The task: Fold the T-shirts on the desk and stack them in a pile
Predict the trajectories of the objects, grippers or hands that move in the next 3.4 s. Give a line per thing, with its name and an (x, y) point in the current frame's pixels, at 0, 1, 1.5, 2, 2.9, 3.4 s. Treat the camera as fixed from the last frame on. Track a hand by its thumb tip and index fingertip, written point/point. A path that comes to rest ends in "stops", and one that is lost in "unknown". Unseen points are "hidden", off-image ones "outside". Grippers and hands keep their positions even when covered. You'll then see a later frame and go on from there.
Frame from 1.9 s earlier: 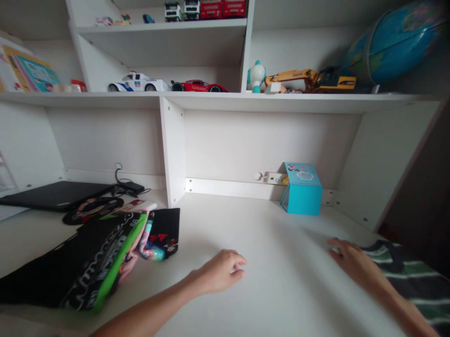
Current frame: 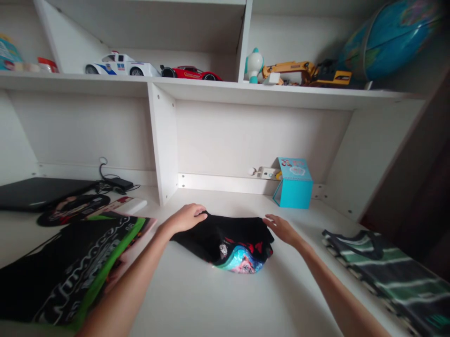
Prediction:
black T-shirt with colorful round print: (231, 242) (290, 238) (269, 170) (265, 242) (242, 251) (237, 247)
left hand: (207, 218)/(208, 215) (186, 182)/(189, 182) (204, 116)/(198, 113) (217, 273)/(234, 267) (224, 216)/(219, 207) (220, 208)/(214, 200)

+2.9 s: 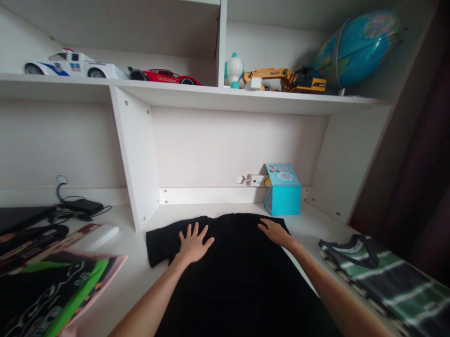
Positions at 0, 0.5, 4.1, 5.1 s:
black T-shirt with colorful round print: (238, 279) (231, 274) (245, 273) (237, 273)
left hand: (214, 238)/(208, 227) (209, 228)/(202, 218) (209, 239)/(207, 227) (210, 241)/(209, 229)

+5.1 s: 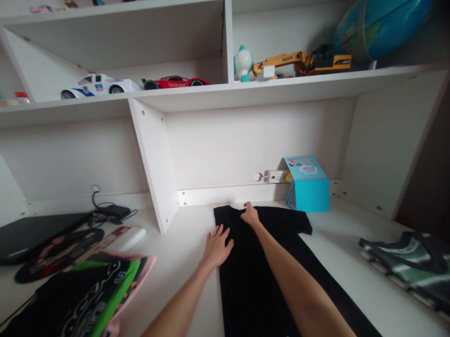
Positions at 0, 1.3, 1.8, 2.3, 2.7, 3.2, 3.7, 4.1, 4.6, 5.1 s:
black T-shirt with colorful round print: (264, 273) (275, 279) (274, 280) (272, 276) (252, 283) (263, 297) (259, 291) (252, 267) (251, 265) (256, 280)
left hand: (232, 240)/(230, 229) (240, 245)/(236, 230) (236, 243)/(235, 229) (234, 245)/(237, 230) (231, 243)/(226, 223) (230, 241)/(231, 226) (231, 241)/(232, 226) (240, 250)/(233, 225) (239, 251)/(237, 230) (235, 245)/(234, 233)
right hand: (241, 212)/(244, 209) (294, 220)/(301, 221) (294, 221)/(300, 222) (270, 197)/(271, 195) (227, 218)/(225, 210) outside unknown

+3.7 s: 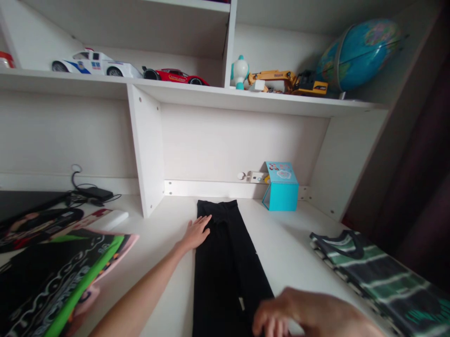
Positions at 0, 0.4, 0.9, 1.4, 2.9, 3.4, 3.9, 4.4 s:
black T-shirt with colorful round print: (226, 270) (224, 251) (224, 250) (226, 261) (224, 281) (232, 285) (243, 292) (228, 258)
left hand: (209, 229)/(212, 216) (216, 235)/(213, 215) (214, 236)/(215, 220) (212, 231)/(212, 222) (227, 238)/(226, 224) unknown

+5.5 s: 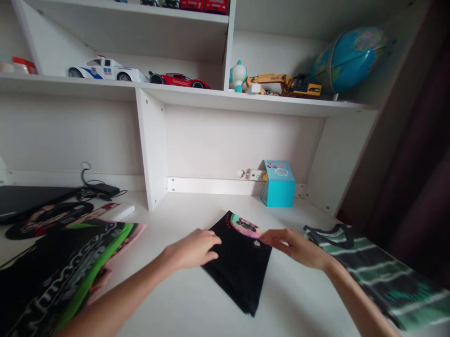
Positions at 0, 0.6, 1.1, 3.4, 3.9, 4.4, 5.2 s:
black T-shirt with colorful round print: (238, 260) (250, 251) (250, 257) (347, 254) stops
black T-shirt with white lettering: (49, 276) (49, 276) (49, 276) (49, 276) (35, 262) (101, 188) (231, 239)
left hand: (215, 260)/(226, 249) (214, 242)/(219, 235) (225, 248)/(224, 236) (211, 242)/(217, 241) (205, 237)/(215, 235) (228, 264)/(236, 261) (230, 283)/(234, 286)
right hand: (265, 242)/(256, 242) (272, 276)/(268, 285) (273, 246)/(274, 245) (221, 225)/(219, 230) (13, 313)/(20, 316) (187, 169)/(185, 170) (234, 258)/(218, 251)

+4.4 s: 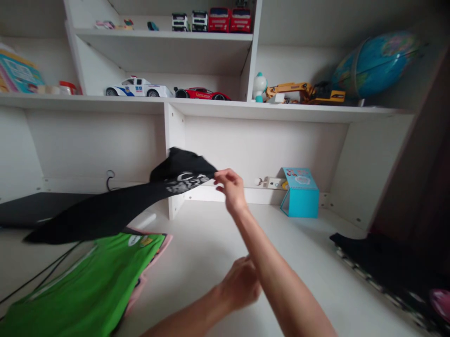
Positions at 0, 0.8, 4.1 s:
black T-shirt with white lettering: (137, 197) (261, 252) (253, 262)
left hand: (263, 280)/(271, 277) (270, 302)/(275, 306) (230, 223)/(216, 215)
right hand: (218, 178)/(215, 179) (269, 273)/(250, 264) (282, 222)/(288, 218)

